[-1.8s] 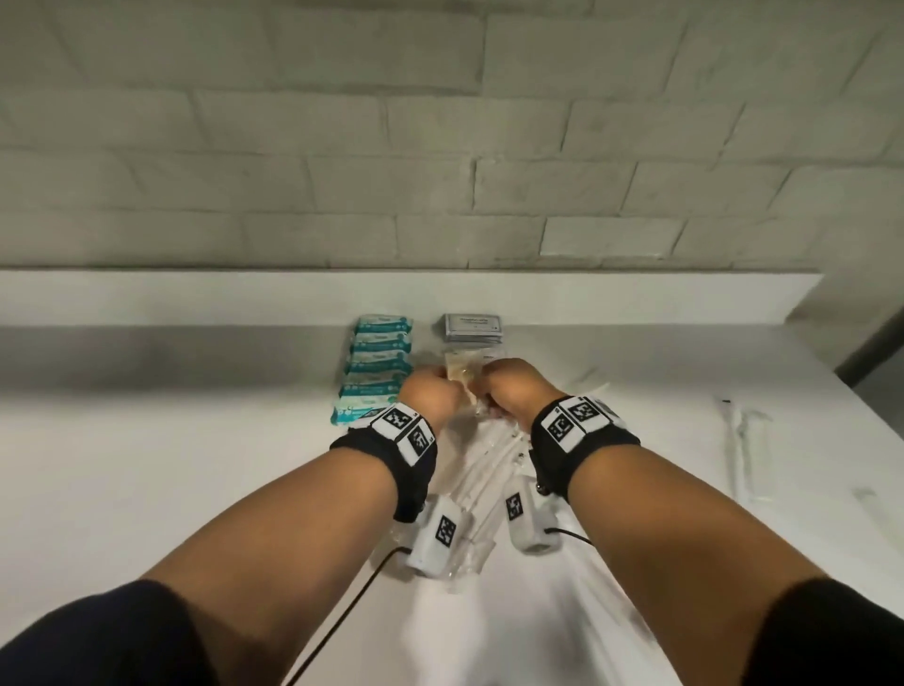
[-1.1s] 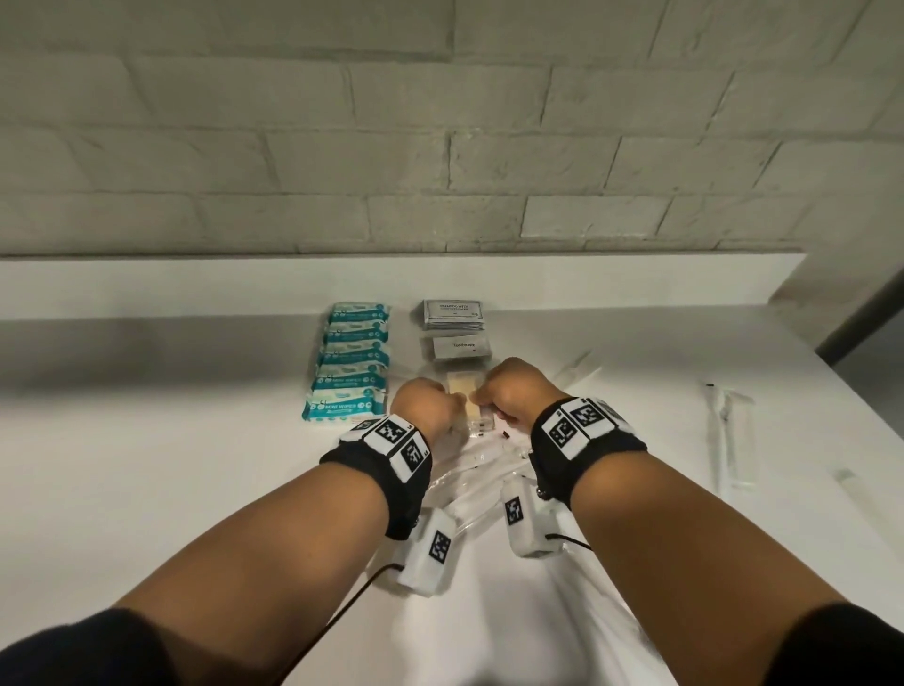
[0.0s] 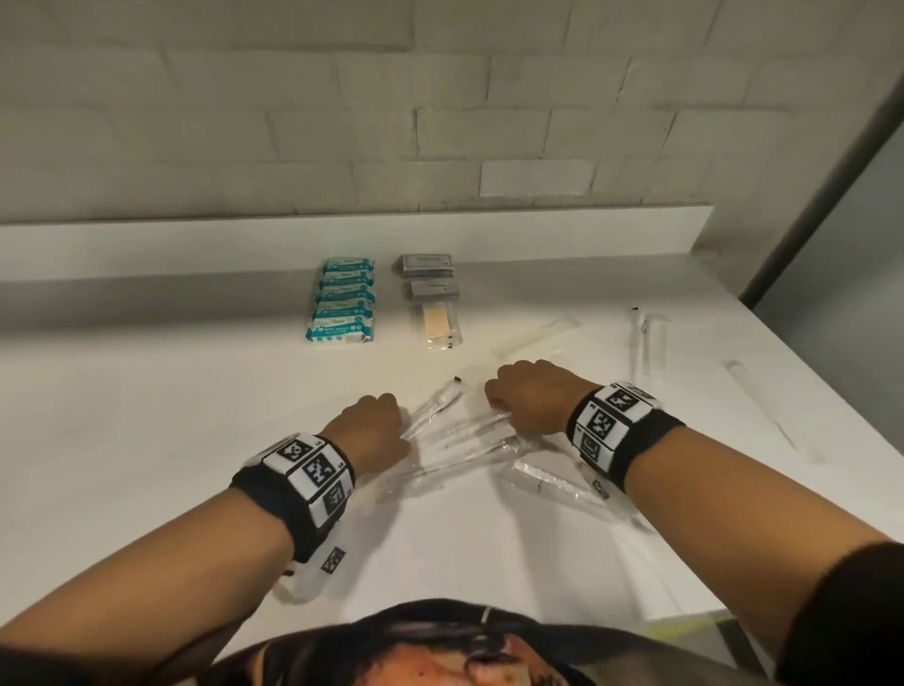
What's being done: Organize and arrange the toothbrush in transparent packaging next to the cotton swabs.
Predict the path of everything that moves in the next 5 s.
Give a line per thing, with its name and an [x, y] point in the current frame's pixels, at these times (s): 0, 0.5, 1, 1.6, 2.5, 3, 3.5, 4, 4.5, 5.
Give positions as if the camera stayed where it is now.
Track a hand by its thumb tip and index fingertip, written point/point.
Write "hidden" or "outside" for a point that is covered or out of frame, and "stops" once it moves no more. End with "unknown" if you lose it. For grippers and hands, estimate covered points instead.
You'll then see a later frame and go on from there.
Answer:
wrapped toothbrush: [428, 412] [426, 415] [582, 434] [673, 406] [625, 331] [545, 288] [532, 297] [539, 303] [524, 294] [496, 272]
wrapped toothbrush: [452, 463] [459, 443] [552, 430] [564, 431] [572, 377] [510, 323] [501, 323] [522, 335] [522, 317] [494, 290]
wrapped toothbrush: [565, 489] [544, 466] [660, 357] [582, 331] [612, 346] [569, 293] [580, 292] stops
wrapped toothbrush: hidden hidden [662, 366] [602, 331] [616, 344] [575, 295] stops
wrapped toothbrush: [636, 342] [636, 342] [636, 342] [636, 342] [661, 316] [611, 269] [629, 255] stops
left hand: [405, 439]/[397, 419] [394, 439]/[387, 426] [550, 466]/[531, 454] [627, 447]/[614, 438] [603, 359]/[588, 368] [573, 300]/[529, 303] [532, 331]/[508, 308] [532, 338]/[513, 338] [523, 338]/[522, 310] [515, 307]/[507, 290]
right hand: [519, 410]/[499, 404] [517, 448]/[511, 431] [678, 413]/[708, 421] [649, 343]/[673, 371] [686, 363]/[677, 362] [615, 297]/[626, 285] [556, 340]/[539, 313] [577, 333]/[563, 318] [571, 335]/[553, 311] [531, 304]/[509, 290]

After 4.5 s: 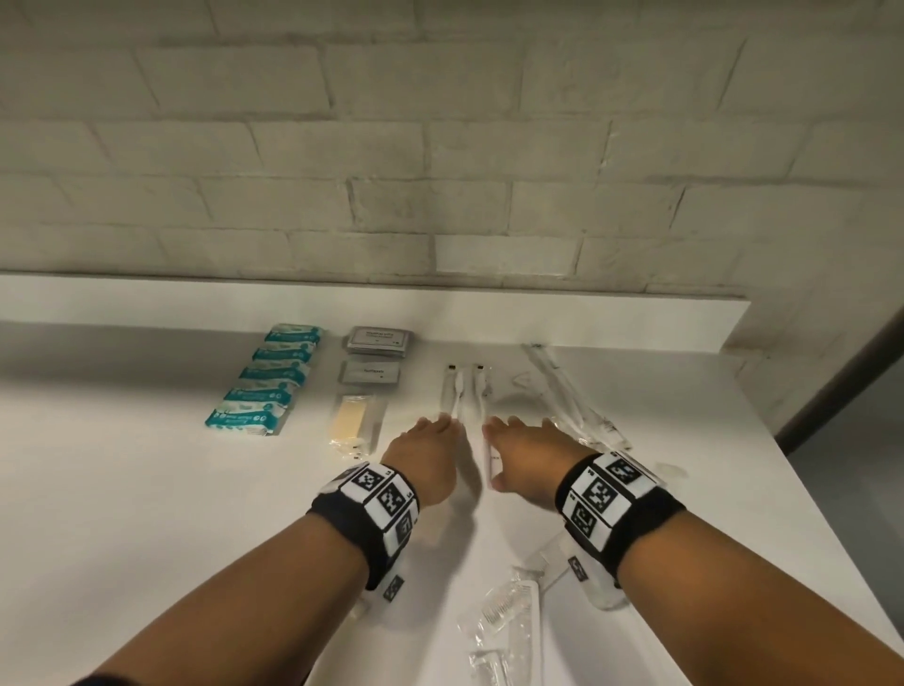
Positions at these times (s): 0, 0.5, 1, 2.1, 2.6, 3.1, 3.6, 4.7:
wrapped toothbrush: [451, 407] [437, 373] stops
wrapped toothbrush: [484, 413] [459, 372] stops
wrapped toothbrush: [562, 392] [562, 392] [554, 362] [511, 374] [512, 395] [486, 381] [479, 378] [479, 378]
wrapped toothbrush: [572, 395] [572, 395] [572, 395] [572, 395] [572, 395] [564, 376] [504, 397] [500, 382]
wrapped toothbrush: [583, 400] [583, 400] [583, 400] [583, 400] [583, 400] [583, 400] [583, 400] [531, 384]
left hand: [443, 462]/[457, 420] [454, 413]/[458, 386] [468, 412]/[464, 374] [463, 411]/[466, 374] [466, 411]/[468, 374] [492, 417]/[501, 385] [485, 415]/[500, 384] [509, 432]/[522, 395]
right hand: [497, 473]/[489, 430] [472, 413]/[457, 387] [533, 389]/[534, 389] [514, 394]/[521, 386] [515, 395]/[507, 384] [572, 383]/[561, 357] [511, 380]/[510, 376] [543, 395]/[543, 382]

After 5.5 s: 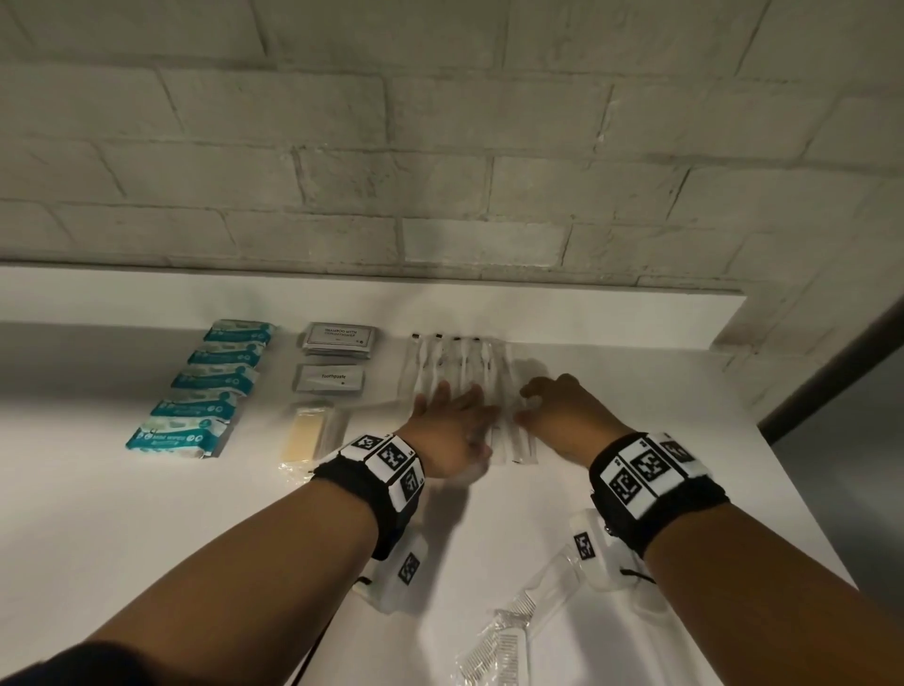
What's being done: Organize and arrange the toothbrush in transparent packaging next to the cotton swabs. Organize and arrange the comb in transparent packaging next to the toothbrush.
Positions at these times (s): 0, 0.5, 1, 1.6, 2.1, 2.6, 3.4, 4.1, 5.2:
wrapped toothbrush: [514, 399] [504, 397] [508, 395] [503, 382] stops
white comb in clear wrap: hidden hidden hidden [661, 538] [661, 538] [661, 538] [654, 482] [694, 591] [694, 591]
white comb in clear wrap: hidden [711, 630] [711, 630] [711, 630] [711, 630] [752, 628] [725, 583] [707, 553] [707, 553]
white comb in clear wrap: [544, 594] [544, 594] [544, 594] [537, 610] [485, 658] outside [441, 645] [591, 552] [757, 457]
white comb in clear wrap: [499, 653] [499, 653] [499, 653] outside outside outside [449, 623] [565, 558] [629, 444]
left hand: [489, 449]/[500, 404] [494, 461]/[493, 390] [499, 457]/[491, 389] outside outside/[457, 651] outside [427, 683]/[409, 681] [572, 601]/[572, 572] [629, 448]/[641, 449]
right hand: [514, 413]/[521, 392] [505, 432]/[500, 378] [525, 438]/[524, 388] [533, 645]/[525, 583] [552, 640]/[544, 605] [717, 675]/[771, 633] [612, 524]/[628, 503] [692, 492]/[709, 475] [736, 462]/[742, 457]

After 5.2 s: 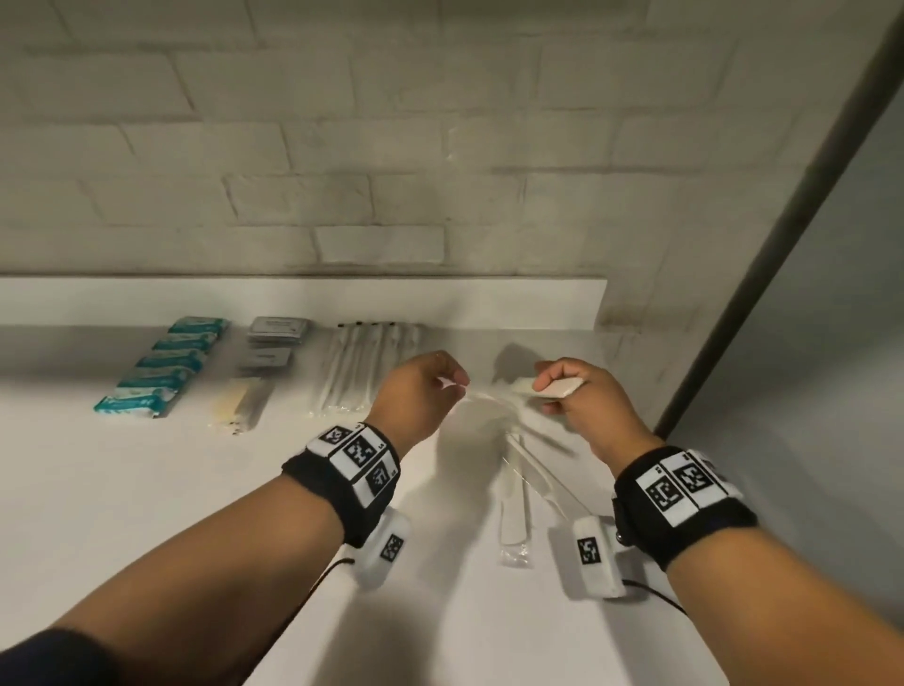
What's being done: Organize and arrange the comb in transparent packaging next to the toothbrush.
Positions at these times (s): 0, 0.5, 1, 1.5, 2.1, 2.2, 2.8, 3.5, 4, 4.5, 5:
white comb in clear wrap: [514, 502] [514, 502] [514, 502] [514, 502] [514, 502] [514, 502] [514, 502] [514, 502] [514, 502] [524, 477] [550, 434]
white comb in clear wrap: [551, 481] [551, 481] [551, 481] [551, 481] [551, 481] [535, 478] [534, 477] [509, 396] [508, 383] [504, 377] [504, 377]
white comb in clear wrap: [544, 388] [521, 377] [478, 360] [467, 364] [466, 363] [466, 363] [466, 363] hidden hidden hidden hidden
white comb in clear wrap: [473, 392] [458, 395] [451, 366] [453, 365] hidden hidden hidden hidden hidden hidden hidden
left hand: [459, 389]/[462, 386] [453, 373]/[464, 365] [451, 398]/[450, 393] [456, 401]/[452, 395] [463, 402]/[453, 394] [463, 400]/[456, 391] [479, 407]/[467, 403] [479, 406]/[470, 395] [480, 407]/[471, 397] [480, 406]/[476, 386] [486, 396]/[484, 372]
right hand: [549, 400]/[539, 390] [531, 379]/[510, 383] [493, 405]/[488, 367] [489, 402]/[477, 357] [498, 445]/[524, 430] [504, 455]/[525, 448] [510, 440]/[507, 423] [518, 404]/[492, 367] [511, 384]/[497, 351] [509, 439]/[508, 404] [546, 436]/[539, 389]

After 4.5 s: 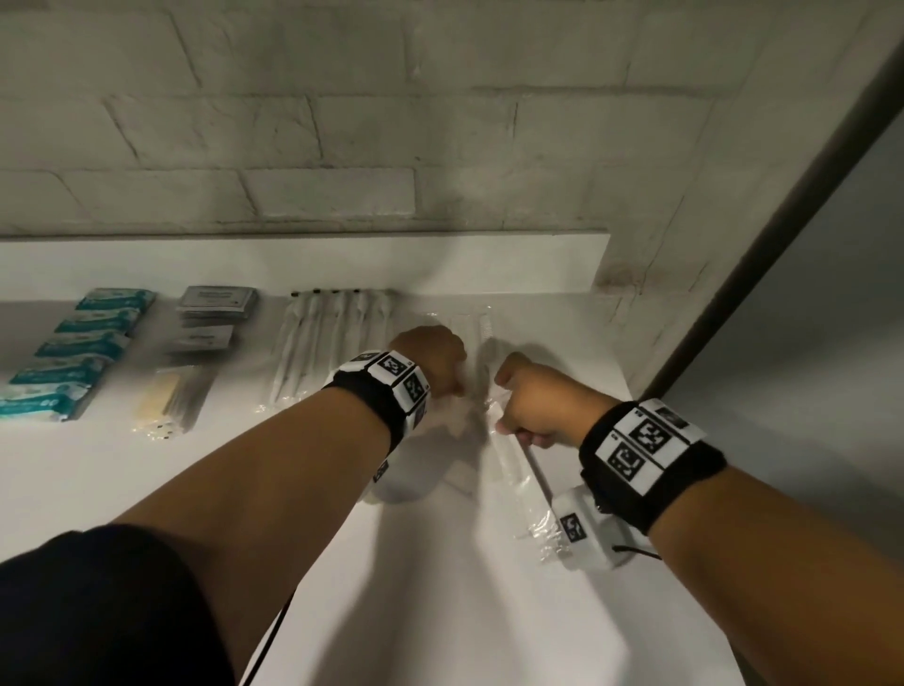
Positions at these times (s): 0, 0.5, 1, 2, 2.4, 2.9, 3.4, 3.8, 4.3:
white comb in clear wrap: [520, 478] [549, 425] [535, 366] [530, 362] [528, 360] [534, 359] [540, 359] [545, 359] hidden
left hand: [465, 389]/[459, 364] [472, 378]/[468, 347] [504, 380]/[489, 362] [485, 350]/[492, 350] [494, 343]/[485, 350] [550, 385]/[536, 348] [548, 385]/[540, 348] [546, 377]/[538, 331] [514, 387]/[509, 349]
right hand: [500, 430]/[497, 387] [544, 426]/[533, 367] [533, 370]/[524, 317] [553, 437]/[569, 439] [573, 351]/[557, 327] [575, 381]/[559, 347] [576, 387]/[561, 344] [580, 372]/[561, 337] [549, 385]/[534, 366]

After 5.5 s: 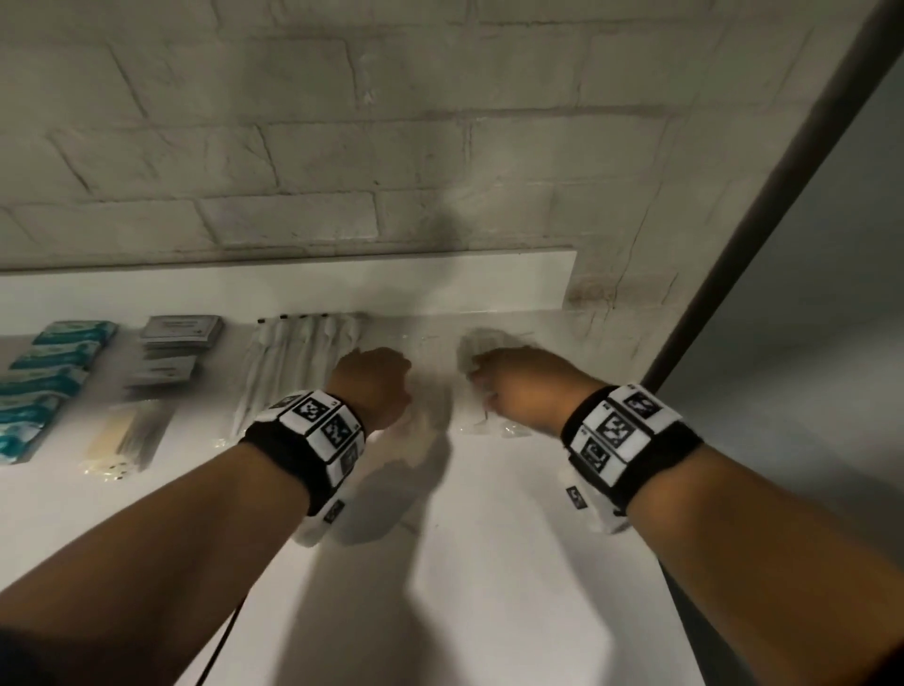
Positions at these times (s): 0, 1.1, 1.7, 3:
left hand: [416, 388]/[413, 353] [437, 411]/[439, 400] [442, 418]/[445, 400] [521, 433]/[525, 409]
right hand: [487, 393]/[471, 375] [465, 417]/[451, 379] [485, 413]/[469, 375] [566, 400]/[547, 363]

